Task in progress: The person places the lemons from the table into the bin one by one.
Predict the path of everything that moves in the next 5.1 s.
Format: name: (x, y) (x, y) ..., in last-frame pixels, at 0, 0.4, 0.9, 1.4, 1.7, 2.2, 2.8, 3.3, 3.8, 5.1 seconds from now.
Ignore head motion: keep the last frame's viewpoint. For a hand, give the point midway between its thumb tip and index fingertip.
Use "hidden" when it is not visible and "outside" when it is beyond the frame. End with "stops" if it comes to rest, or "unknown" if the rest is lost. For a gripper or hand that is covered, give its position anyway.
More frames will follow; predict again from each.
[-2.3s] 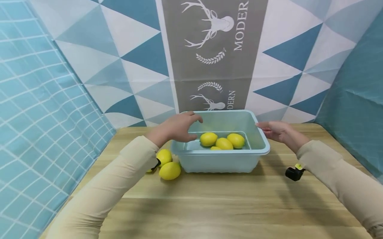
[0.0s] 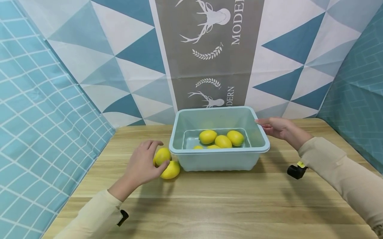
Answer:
yellow lemon: (169, 170) (169, 170) (169, 170) (170, 170) (171, 171) (171, 177) (171, 180) (170, 181) (170, 182) (174, 183)
left hand: (161, 154) (163, 158) (167, 164) (170, 169) (171, 170) (172, 178) (171, 181) (171, 182) (170, 183) (174, 185)

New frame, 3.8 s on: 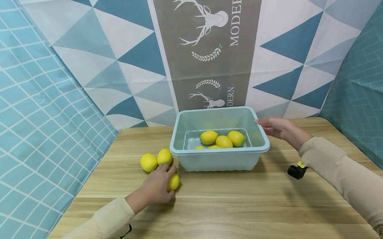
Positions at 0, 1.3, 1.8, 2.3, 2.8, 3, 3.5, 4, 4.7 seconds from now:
yellow lemon: (171, 182) (175, 183) (178, 183) (183, 184) (182, 174) (183, 168) (186, 150) (188, 140) (190, 128)
left hand: (171, 183) (175, 184) (178, 185) (183, 186) (182, 177) (184, 171) (188, 153) (189, 143) (191, 132)

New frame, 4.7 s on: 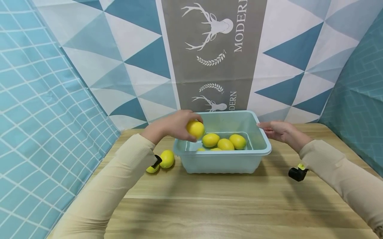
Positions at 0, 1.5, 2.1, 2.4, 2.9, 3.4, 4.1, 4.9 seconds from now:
yellow lemon: (195, 129) (208, 123) (209, 125) (210, 127) (201, 146) stops
left hand: (196, 133) (207, 126) (208, 128) (208, 129) (207, 130) (191, 122) (166, 124) (152, 144)

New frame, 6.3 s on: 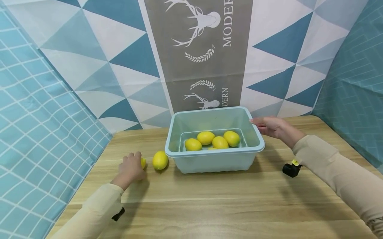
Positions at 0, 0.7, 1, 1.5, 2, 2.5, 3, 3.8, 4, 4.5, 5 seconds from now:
yellow lemon: (139, 163) (139, 164) (139, 163) (140, 161) (141, 156) (141, 152) (142, 147) (147, 141) (148, 140) (151, 135) (154, 130)
left hand: (136, 167) (135, 166) (137, 165) (140, 163) (140, 157) (140, 152) (141, 147) (146, 141) (147, 140) (150, 136) (153, 130)

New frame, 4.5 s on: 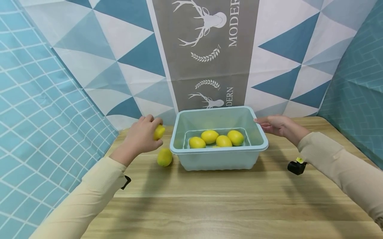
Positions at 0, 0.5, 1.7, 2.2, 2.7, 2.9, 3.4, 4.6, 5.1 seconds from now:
yellow lemon: (157, 132) (160, 127) (176, 124) (183, 123) (193, 120) (195, 119) (203, 116) (205, 146) (205, 146)
left hand: (156, 133) (159, 128) (175, 127) (182, 127) (192, 123) (195, 121) (203, 120) (181, 117) (166, 129)

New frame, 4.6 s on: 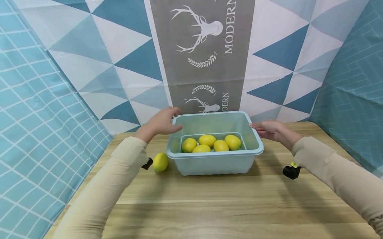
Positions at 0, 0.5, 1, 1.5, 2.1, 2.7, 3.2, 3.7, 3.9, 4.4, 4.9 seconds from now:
yellow lemon: (160, 162) (160, 162) (160, 162) (161, 162) (162, 161) (164, 160) (163, 160) (161, 161) (160, 160) (158, 157) (156, 152)
left hand: (178, 121) (163, 133) (156, 143) (157, 156) (159, 159) (163, 160) (161, 162) (159, 163) (159, 162) (157, 158) (154, 154)

